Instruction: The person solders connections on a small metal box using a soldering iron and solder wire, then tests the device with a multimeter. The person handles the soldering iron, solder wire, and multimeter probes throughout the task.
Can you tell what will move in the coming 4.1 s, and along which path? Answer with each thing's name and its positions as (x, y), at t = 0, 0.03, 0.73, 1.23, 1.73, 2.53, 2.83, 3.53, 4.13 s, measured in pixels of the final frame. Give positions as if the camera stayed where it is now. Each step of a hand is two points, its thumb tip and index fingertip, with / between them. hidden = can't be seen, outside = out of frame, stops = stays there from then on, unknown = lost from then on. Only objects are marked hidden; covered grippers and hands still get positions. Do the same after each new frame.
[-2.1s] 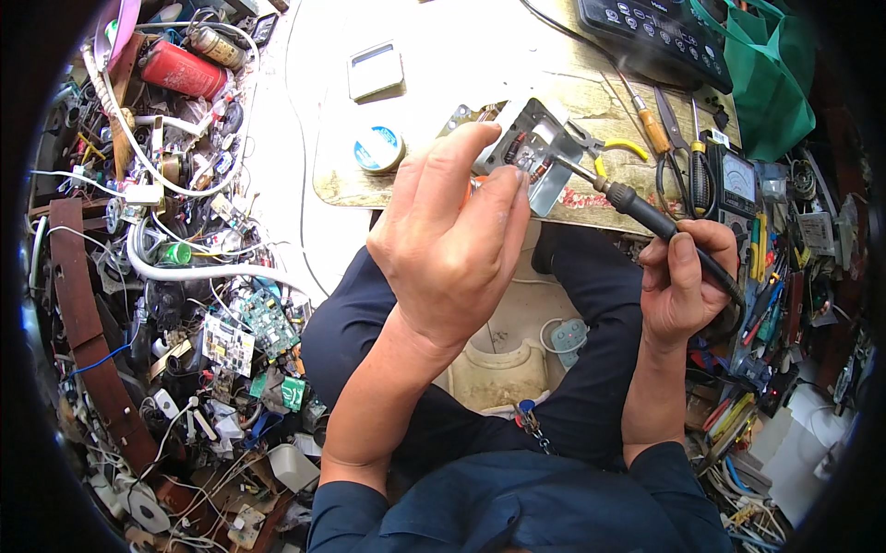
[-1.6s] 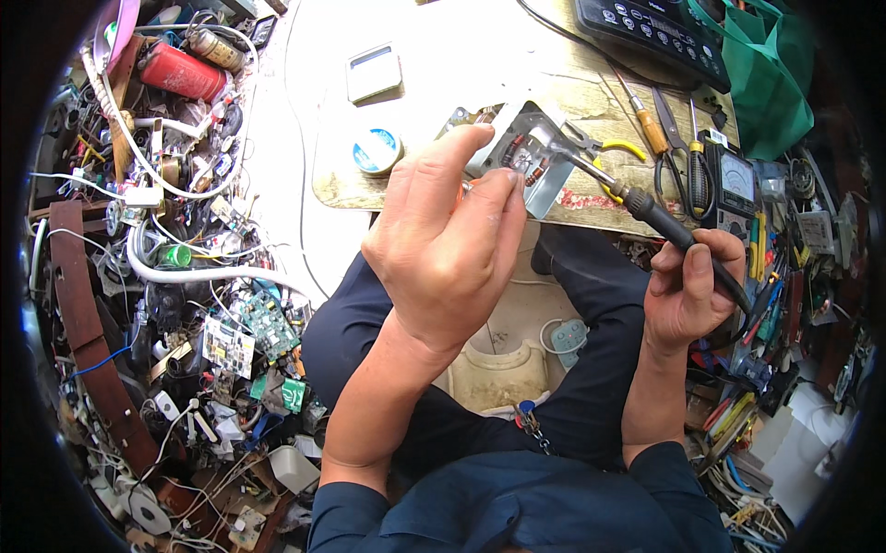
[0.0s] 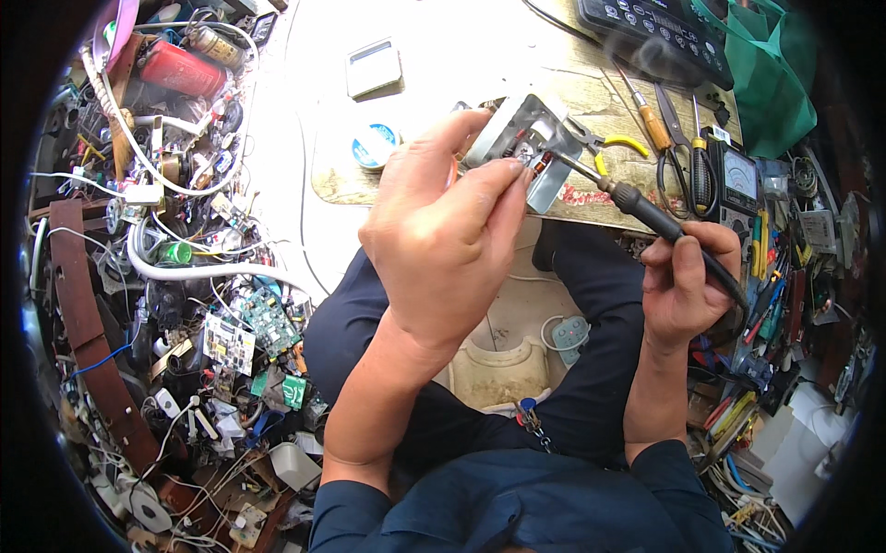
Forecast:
black soldering iron: (642, 209) (648, 213) (699, 201) (734, 207) (744, 194) (670, 220) (660, 216) (627, 214) (622, 211)
open metal box with copper coils: (523, 148) (524, 148) (504, 147) (504, 147) (504, 147) (528, 149) stops
left hand: (517, 176)/(511, 156) (512, 174)/(506, 155) (478, 35)/(465, 34) (469, 43)/(455, 40) (495, 180)/(444, 133) (539, 195)/(495, 130) (514, 160)/(505, 141) (497, 160)/(491, 165) (505, 157)/(494, 155)
right hand: (686, 240)/(691, 222) (694, 244)/(698, 225) (745, 240)/(733, 221) (767, 242)/(755, 227) (779, 259)/(770, 228) (696, 266)/(707, 237) (692, 262)/(699, 231) (645, 255)/(664, 230) (635, 248)/(657, 227)

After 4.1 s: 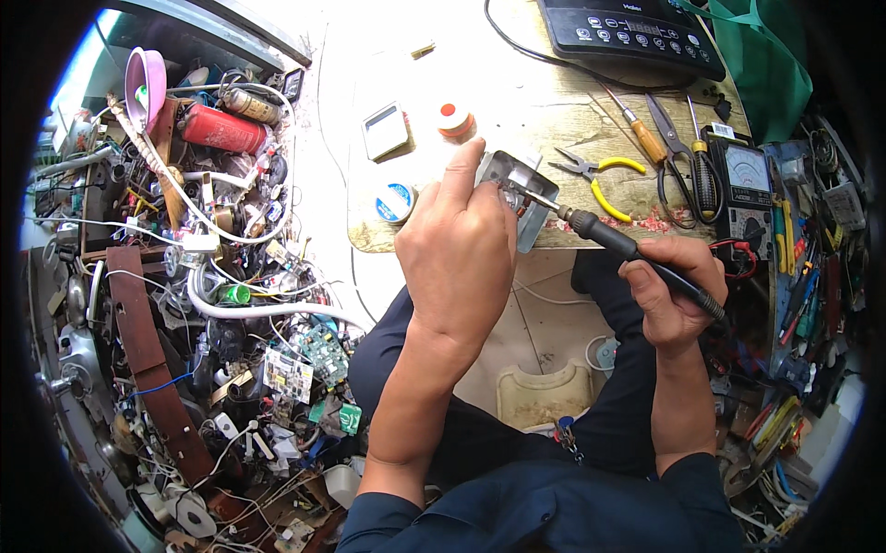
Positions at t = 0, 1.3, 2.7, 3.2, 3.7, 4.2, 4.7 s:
black soldering iron: (606, 236) (608, 236) (601, 237) (630, 233) (651, 222) (676, 191) (695, 192)
open metal box with copper coils: (515, 195) (516, 193) (513, 195) (513, 194) (513, 195) (506, 199) (487, 200)
left hand: (495, 203)/(486, 203) (497, 201)/(490, 197) (499, 201)/(495, 188) (501, 199)/(497, 186) (500, 197)/(494, 190) (497, 199)/(493, 187) (461, 122)/(446, 110)
right hand: (622, 270)/(644, 246) (629, 275)/(647, 250) (620, 273)/(640, 251) (661, 270)/(677, 248) (690, 258)/(698, 230) (724, 239)/(721, 205) (740, 234)/(735, 206)

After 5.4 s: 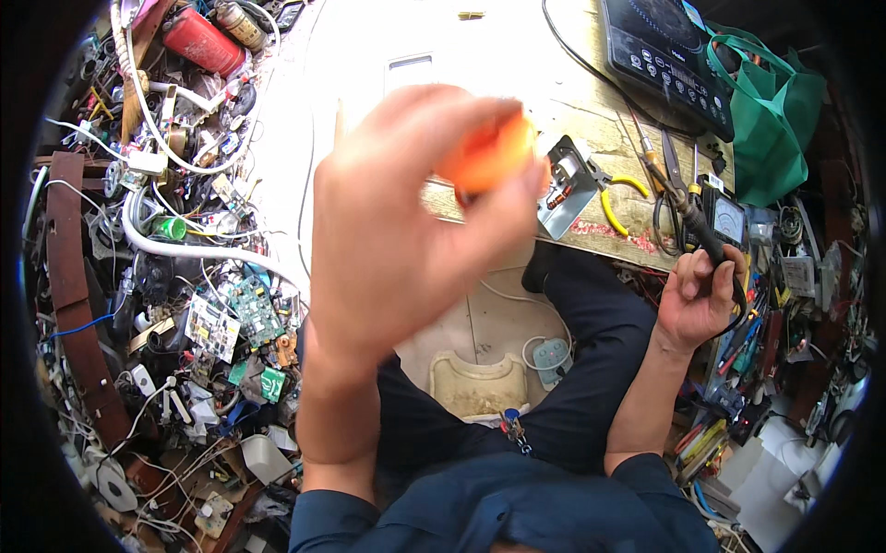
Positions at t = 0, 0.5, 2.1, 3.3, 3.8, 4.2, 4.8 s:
black soldering iron: (698, 225) (666, 244) (639, 241) (638, 239) (649, 242) (640, 242) (680, 243)
orange solder wire spool: (487, 152) (543, 263) hidden (559, 247) (559, 246) (561, 245) (579, 275)
left hand: (513, 164)/(497, 101) (538, 275)/(542, 227) unknown
right hand: (729, 272)/(727, 247) (698, 283)/(702, 258) (666, 277)/(677, 254) (665, 277)/(676, 251) (680, 282)/(686, 255) (670, 280)/(679, 256) (708, 291)/(714, 259)

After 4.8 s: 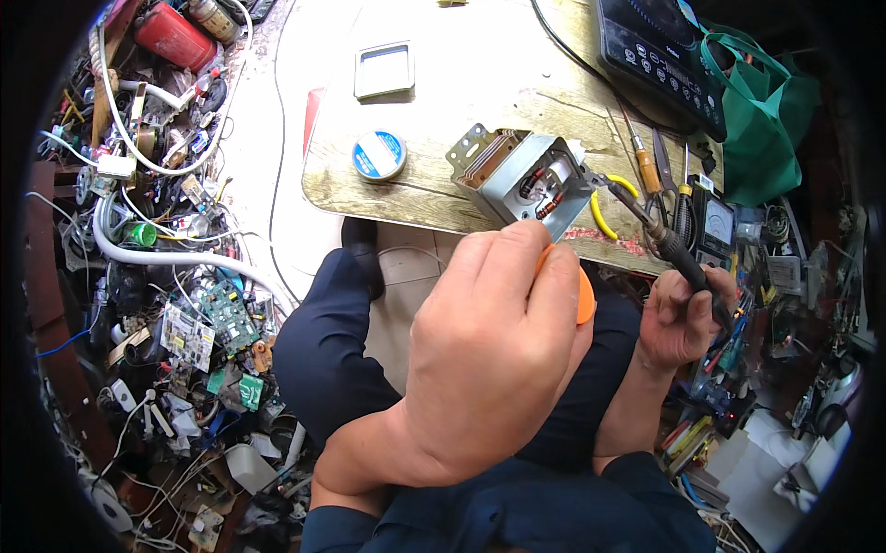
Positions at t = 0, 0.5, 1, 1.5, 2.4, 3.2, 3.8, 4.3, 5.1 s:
black soldering iron: (676, 252) (686, 247) (652, 253) (643, 256) (631, 256) (630, 254) (631, 253) (633, 252) (649, 256)
orange solder wire spool: (574, 292) (557, 300) (487, 261) (528, 270) (543, 254) (545, 255) (547, 254) (545, 256) (543, 263)
left hand: (563, 309)/(564, 259) (553, 314)/(554, 278) (502, 286)/(491, 224) (533, 287)/(535, 242) (550, 269)/(546, 229) (552, 271)/(548, 231) (551, 271)/(548, 229) (548, 273)/(546, 231) (548, 283)/(546, 238)
right hand: (703, 303)/(710, 269) (717, 290)/(716, 257) (684, 292)/(691, 267) (663, 291)/(679, 273) (652, 297)/(670, 280) (652, 296)/(669, 276) (653, 294)/(671, 275) (656, 291)/(673, 271) (674, 294)/(688, 268)

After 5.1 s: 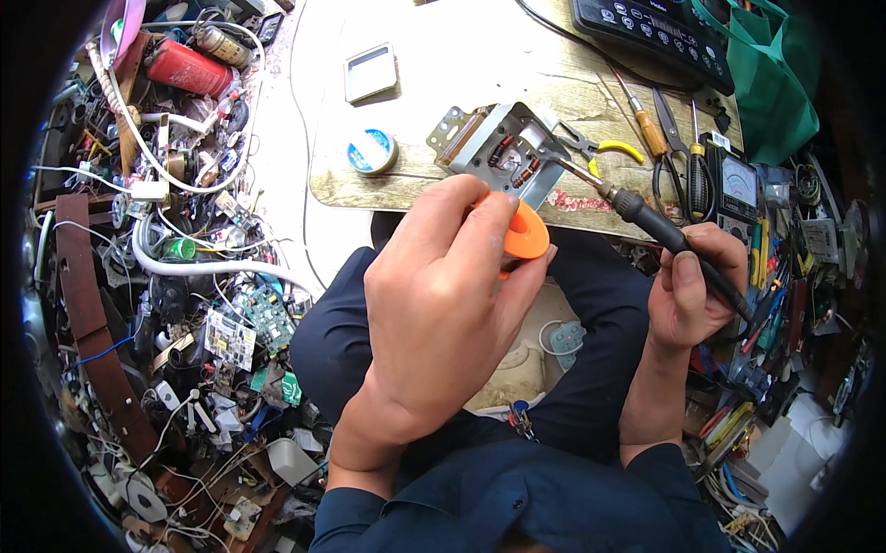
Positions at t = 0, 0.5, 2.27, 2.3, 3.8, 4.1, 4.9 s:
black soldering iron: (647, 218) (645, 216) (624, 207) (624, 207) (630, 210) (624, 206) (665, 213)
orange solder wire spool: (516, 232) (524, 228) (522, 215) (522, 215) (419, 207) (348, 179) (322, 160)
left hand: (528, 253)/(510, 205) (525, 247)/(513, 184) (511, 240)/(508, 174) (511, 240)/(508, 174) (437, 235)/(397, 157) (376, 195)/(327, 140) (342, 160)/(302, 140)
right hand: (679, 258)/(693, 228) (681, 255)/(694, 227) (653, 231)/(673, 220) (654, 231)/(674, 219) (663, 231)/(680, 220) (657, 227)/(673, 215) (708, 242)/(715, 228)

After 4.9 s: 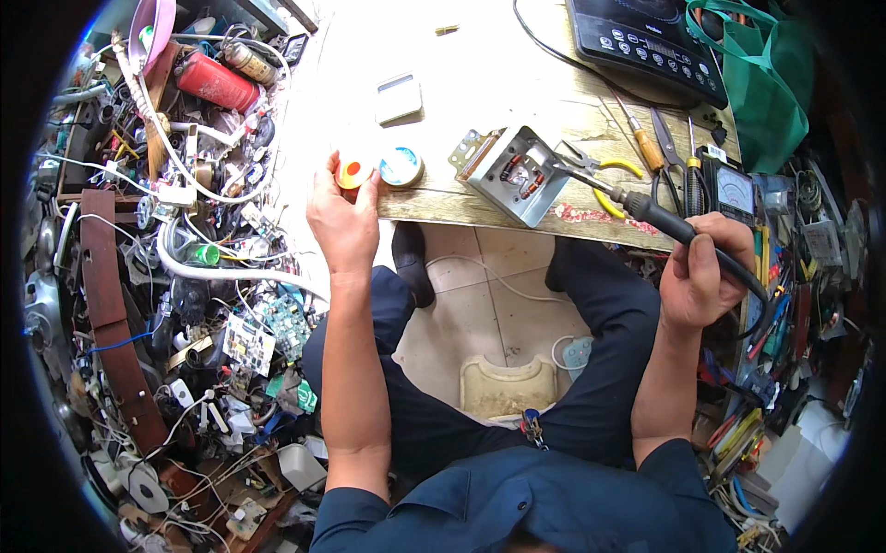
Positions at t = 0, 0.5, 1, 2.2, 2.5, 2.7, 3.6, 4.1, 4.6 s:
black soldering iron: (656, 217) (667, 219) (685, 130) (632, 193) (629, 193) (623, 192) (627, 191) (628, 192) (636, 192)
left hand: (371, 175)/(335, 155) (380, 184)/(342, 152) (536, 197)/(492, 144) (524, 193)/(501, 162) (524, 193)/(502, 158) (523, 193)/(503, 157) (523, 190)/(503, 154) (525, 193)/(503, 145) (522, 190)/(505, 152)
right hand: (696, 240)/(703, 228) (708, 239)/(715, 228) (743, 159)/(745, 146) (675, 200)/(679, 192) (669, 201)/(674, 193) (667, 198)/(672, 190) (672, 198)/(674, 187) (671, 198)/(675, 188) (682, 202)/(685, 189)

